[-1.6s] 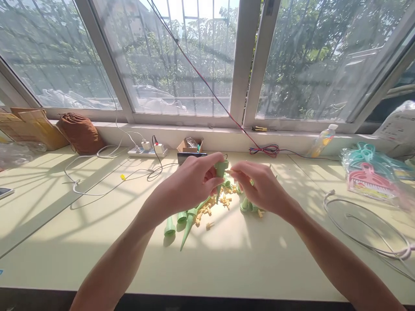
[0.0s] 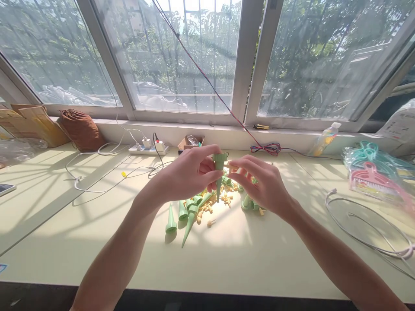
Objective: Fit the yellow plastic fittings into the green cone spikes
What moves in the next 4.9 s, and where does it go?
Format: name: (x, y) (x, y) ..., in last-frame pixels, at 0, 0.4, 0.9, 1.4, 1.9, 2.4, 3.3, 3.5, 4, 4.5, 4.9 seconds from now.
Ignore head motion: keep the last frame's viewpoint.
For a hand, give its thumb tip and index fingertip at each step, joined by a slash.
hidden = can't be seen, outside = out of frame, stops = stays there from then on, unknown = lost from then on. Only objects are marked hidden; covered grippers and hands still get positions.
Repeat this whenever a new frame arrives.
yellow plastic valve fitting: (227, 165) (228, 169) (234, 167) (227, 163) (227, 165) (228, 165) (232, 171) (233, 172) (228, 166) (227, 167) (229, 170)
left hand: (225, 174)/(223, 172) (224, 177)/(225, 176) (227, 174)/(232, 170) (221, 171)/(225, 164) (225, 175)/(225, 170) (227, 176)/(226, 169) (225, 173)/(227, 176) (226, 173)/(226, 178) (225, 172)/(226, 169) (226, 176)/(225, 172) (225, 182)/(226, 177)
right hand: (232, 176)/(227, 170) (233, 173)/(231, 177) (235, 161)/(237, 177) (231, 172)/(229, 164) (234, 170)/(230, 166) (237, 170)/(231, 170) (231, 170)/(236, 180) (232, 171)/(242, 183) (230, 168)/(230, 174) (230, 173)/(231, 175) (230, 174)/(234, 179)

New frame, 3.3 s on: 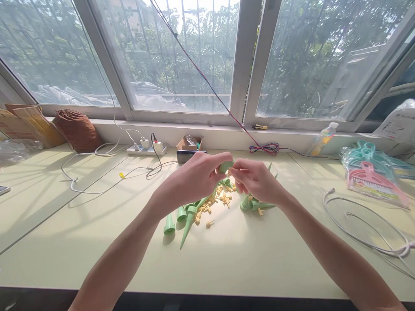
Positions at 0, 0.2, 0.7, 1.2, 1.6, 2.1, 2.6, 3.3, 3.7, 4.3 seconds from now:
left hand: (223, 173)/(226, 176) (224, 173)/(224, 178) (223, 172)/(224, 169) (225, 177)/(223, 172) (223, 182)/(224, 178) (222, 181)/(227, 173) (221, 178)/(227, 175) (220, 173)/(225, 169) (218, 175)/(219, 171) (222, 178)/(220, 173)
right hand: (229, 170)/(235, 181) (230, 171)/(240, 183) (229, 169)/(228, 174) (228, 174)/(230, 176) (228, 174)/(233, 179) (230, 174)/(236, 180) (232, 167)/(242, 178) (228, 165)/(232, 173) (231, 172)/(227, 170) (233, 172)/(225, 172)

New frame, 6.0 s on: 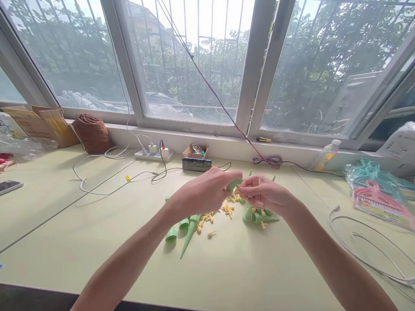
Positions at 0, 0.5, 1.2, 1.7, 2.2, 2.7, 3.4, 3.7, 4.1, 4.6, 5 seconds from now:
green cone spike: (234, 184) (236, 181) (235, 172) (233, 175) (232, 176) (232, 176) (229, 168) (228, 168) (228, 168) (218, 159) (221, 163)
yellow plastic valve fitting: (237, 189) (240, 188) (241, 179) (237, 181) (237, 183) (237, 183) (236, 176) (238, 174) (238, 174) (228, 163) (230, 167)
yellow plastic screw fitting: (211, 234) (211, 234) (211, 234) (211, 234) (211, 234) (211, 234) (211, 234) (211, 234) (219, 214) (229, 190) (237, 170)
left hand: (227, 192)/(229, 194) (228, 185)/(230, 191) (232, 179)/(235, 180) (228, 179)/(230, 186) (225, 180)/(228, 187) (225, 181)/(225, 187) (230, 174)/(231, 175) (237, 175)/(232, 170) (238, 177)/(233, 170) (229, 167)/(224, 164) (231, 171)/(225, 169)
right hand: (238, 192)/(245, 197) (241, 186)/(248, 195) (240, 180)/(244, 189) (234, 185)/(243, 193) (229, 189)/(236, 194) (231, 187)/(235, 194) (231, 192)/(234, 187) (218, 225)/(217, 228) (215, 234)/(216, 238) (228, 200)/(229, 209) (243, 176)/(235, 173)

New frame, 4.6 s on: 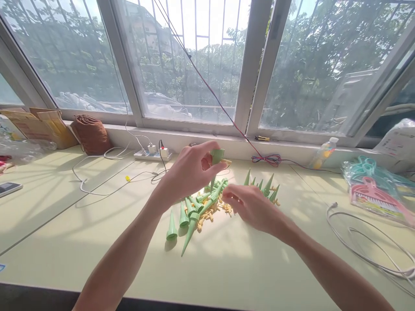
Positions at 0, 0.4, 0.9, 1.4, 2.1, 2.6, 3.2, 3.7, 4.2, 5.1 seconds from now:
green cone spike: (217, 158) (220, 162) (225, 165) (224, 163) (225, 163) (226, 164) (227, 165) (228, 166) stops
yellow plastic valve fitting: (226, 162) (229, 165) (234, 170) (235, 169) (235, 168) (236, 167) (235, 168) stops
yellow plastic screw fitting: (229, 187) (237, 168) (242, 172) (244, 171) (246, 169) (244, 168) (242, 171) stops
left hand: (228, 165)/(222, 163) (230, 170)/(224, 167) (232, 173)/(229, 169) (231, 173)/(230, 167) (233, 172)/(230, 166) (232, 173)/(230, 167) (233, 174)/(230, 171) (233, 175)/(232, 171) (233, 175)/(231, 173) (235, 177)/(232, 174)
right hand: (227, 198)/(228, 207) (241, 174)/(234, 172) (242, 171)/(245, 170) (245, 170)/(247, 169) (245, 170)/(250, 169) (243, 171)/(247, 171) (241, 174)/(242, 173) (241, 174)/(240, 169) (241, 172)/(237, 174) (244, 170)/(240, 177)

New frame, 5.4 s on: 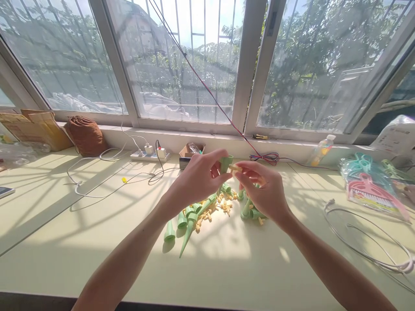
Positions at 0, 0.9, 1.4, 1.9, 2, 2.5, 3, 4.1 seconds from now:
right hand: (237, 174)/(235, 168) (238, 172)/(237, 172) (239, 170)/(238, 175) (241, 168)/(241, 184) (242, 168)/(239, 176) (239, 170)/(239, 181) (236, 171)/(237, 183) (237, 171)/(238, 175)

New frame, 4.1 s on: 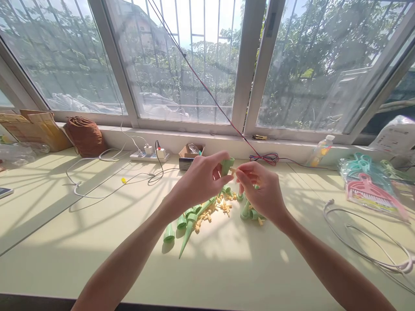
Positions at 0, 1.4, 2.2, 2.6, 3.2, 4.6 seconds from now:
yellow plastic valve fitting: (233, 170) (233, 171) (233, 170) (233, 169) (235, 170) (225, 154)
yellow plastic screw fitting: (236, 172) (236, 172) (236, 172) (237, 171) (239, 172) (230, 150)
left hand: (231, 176)/(228, 175) (232, 176)/(229, 175) (232, 176)/(228, 174) (232, 176)/(228, 174) (233, 177)/(229, 174) (228, 154)/(224, 164)
right hand: (237, 172)/(237, 176) (237, 171)/(239, 177) (236, 172)/(238, 173) (237, 170)/(238, 175) (239, 168)/(243, 183) (242, 172)/(243, 171)

